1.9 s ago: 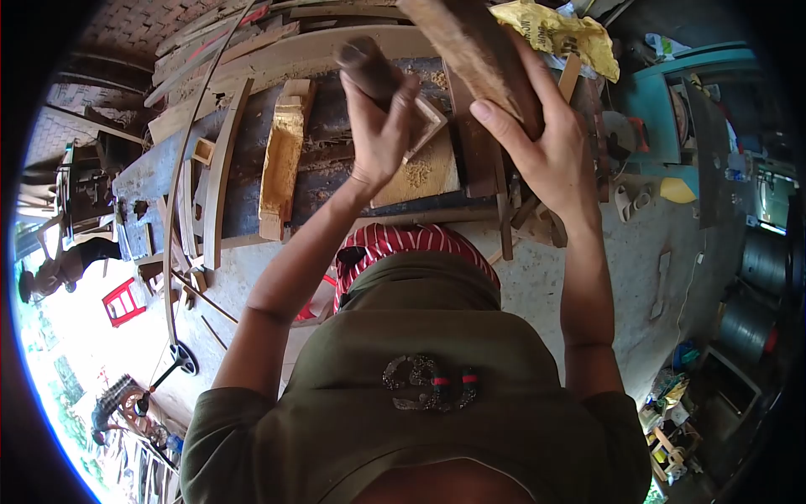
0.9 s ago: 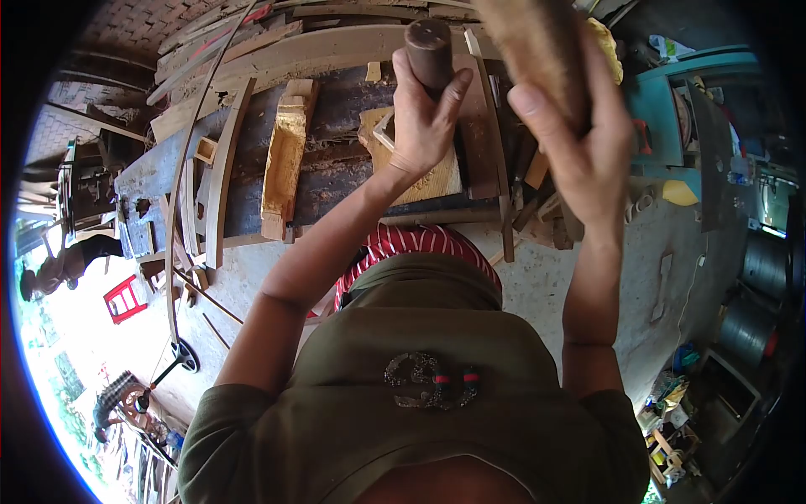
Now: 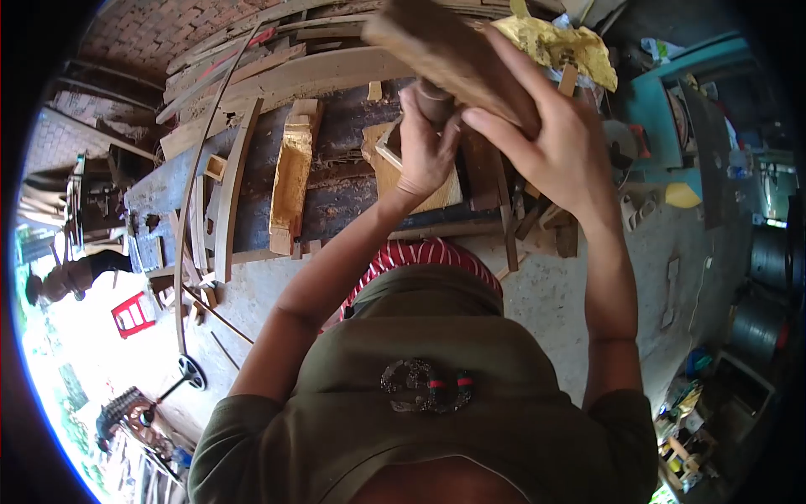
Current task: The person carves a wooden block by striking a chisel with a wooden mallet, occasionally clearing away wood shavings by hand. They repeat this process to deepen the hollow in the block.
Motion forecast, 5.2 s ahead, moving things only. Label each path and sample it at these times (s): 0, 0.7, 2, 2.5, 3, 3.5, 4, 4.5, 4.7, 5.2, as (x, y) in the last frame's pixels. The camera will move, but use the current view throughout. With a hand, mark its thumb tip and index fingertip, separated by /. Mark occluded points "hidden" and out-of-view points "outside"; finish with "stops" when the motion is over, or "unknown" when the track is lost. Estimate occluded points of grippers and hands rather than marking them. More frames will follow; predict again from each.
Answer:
chisel with dark round handle: (433, 106) (376, 69) (462, 104) (478, 122) (473, 131) (391, 57) (468, 90) (466, 108) (422, 73) (447, 79)
wooden club mallet: (466, 71) (561, 113) (532, 99) (547, 116) (610, 129) (565, 120) (620, 103) (521, 96) (573, 96) (578, 91)
left hand: (466, 109)/(434, 80) (411, 62)/(381, 59) (484, 123)/(463, 78) (493, 138)/(480, 94) (482, 143)/(468, 111) (428, 47)/(408, 50) (487, 105)/(471, 73) (485, 115)/(473, 85) (464, 77)/(445, 59) (486, 87)/(464, 62)
right hand: (482, 110)/(503, 30) (538, 134)/(561, 86) (538, 123)/(565, 60) (541, 150)/(574, 95) (566, 155)/(599, 97) (549, 141)/(584, 89) (578, 117)/(599, 62) (521, 129)/(553, 66) (556, 106)/(584, 62) (564, 111)/(589, 63)

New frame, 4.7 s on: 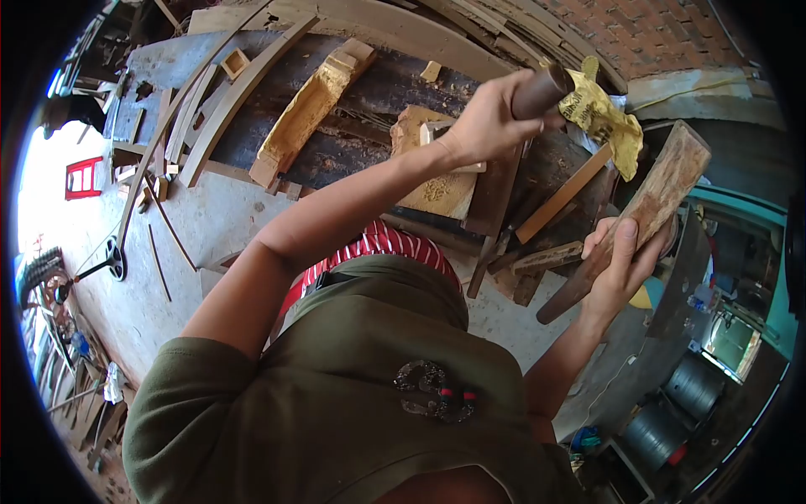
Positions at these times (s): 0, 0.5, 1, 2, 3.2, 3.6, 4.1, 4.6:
chisel with dark round handle: (524, 103) (541, 122) (550, 175) (533, 99) (529, 95) (541, 164) (541, 107) (553, 142)
wooden club mallet: (639, 214) (647, 215) (620, 196) (628, 222) (604, 211) (602, 189) (624, 209) (686, 242)
left hand: (560, 133)/(551, 105) (571, 154)/(564, 118) (562, 194)/(566, 162) (574, 125)/(554, 116) (567, 113)/(545, 106) (558, 176)/(557, 150) (563, 131)/(557, 111) (579, 164)/(564, 133)
right hand: (628, 219)/(659, 190) (632, 227)/(665, 197) (609, 224)/(648, 187) (606, 237)/(647, 207) (586, 227)/(627, 197) (601, 212)/(642, 168) (600, 221)/(640, 187) (646, 247)/(687, 215)

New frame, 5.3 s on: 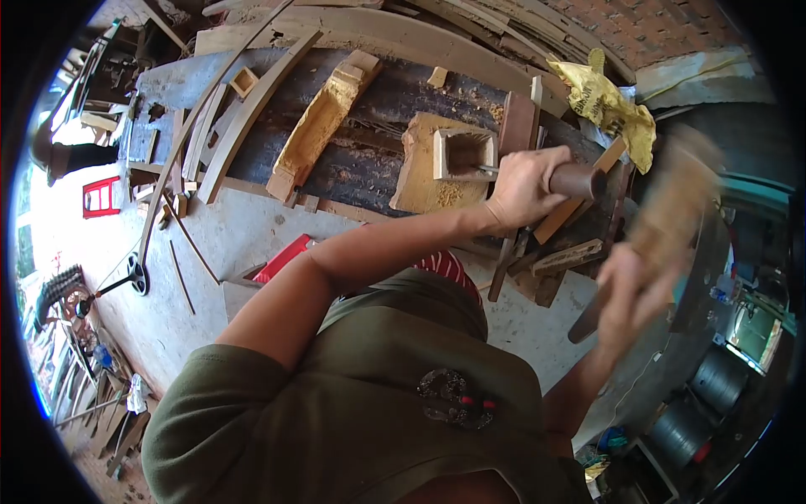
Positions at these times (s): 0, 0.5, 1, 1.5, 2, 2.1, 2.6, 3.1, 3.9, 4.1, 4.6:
chisel with dark round handle: (554, 178) (548, 112) (537, 180) (560, 184) (559, 156) (563, 177) (556, 176) (548, 177) (559, 169) (541, 174) (534, 93)
wooden club mallet: (657, 224) (617, 214) (649, 219) (640, 221) (669, 220) (695, 250) (623, 207) (615, 223) (696, 270) (612, 205) (629, 214)
left hand: (567, 191)/(564, 166) (583, 135)/(563, 115) (556, 197)/(551, 174) (571, 198)/(570, 171) (568, 175)/(566, 148) (573, 190)/(571, 165) (579, 192)/(572, 167) (556, 191)/(564, 164) (564, 190)/(571, 161) (551, 192)/(557, 164) (578, 119)/(547, 112)
right hand: (619, 249)/(669, 212) (600, 233)/(640, 201) (616, 245)/(668, 207) (625, 241)/(662, 207) (659, 244)/(683, 200) (685, 265)/(705, 213) (605, 228)/(662, 191) (595, 249)/(642, 215) (682, 281)/(707, 230) (602, 241)/(655, 195) (611, 230)/(646, 195)

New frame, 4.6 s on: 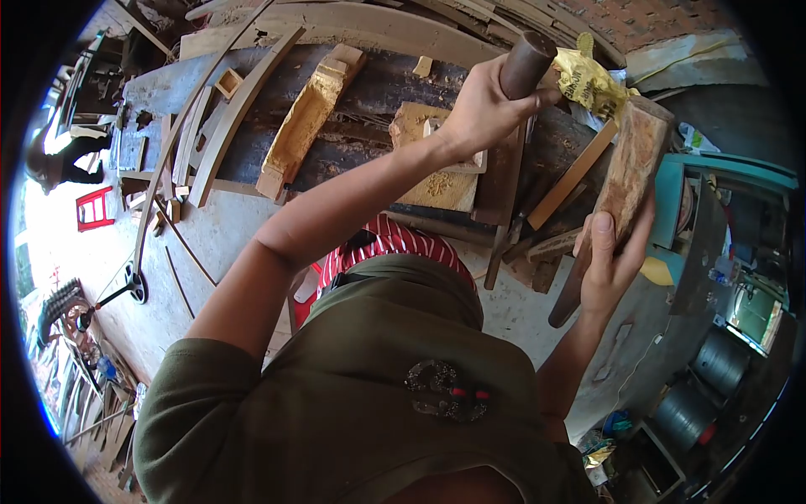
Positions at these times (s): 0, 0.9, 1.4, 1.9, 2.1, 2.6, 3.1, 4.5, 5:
chisel with dark round handle: (518, 76) (542, 172) (547, 180) (532, 175) (525, 88) (544, 120) (546, 141) (506, 114) (521, 177)
wooden club mallet: (622, 195) (609, 193) (660, 240) (639, 237) (628, 232) (663, 237) (614, 198) (621, 161) (575, 178)
left hand: (565, 99)/(533, 94) (557, 190)/(558, 156) (559, 200)/(559, 171) (543, 193)/(545, 161) (564, 113)/(545, 97) (572, 146)/(561, 118) (556, 159)/(558, 128) (538, 136)/(529, 110) (528, 190)/(533, 159)
right hand: (604, 212)/(639, 175) (588, 231)/(649, 186) (611, 247)/(674, 211) (615, 257)/(663, 224) (606, 251)/(655, 217) (646, 256)/(668, 215) (597, 228)/(644, 182) (597, 192)/(641, 144) (559, 217)/(619, 166)

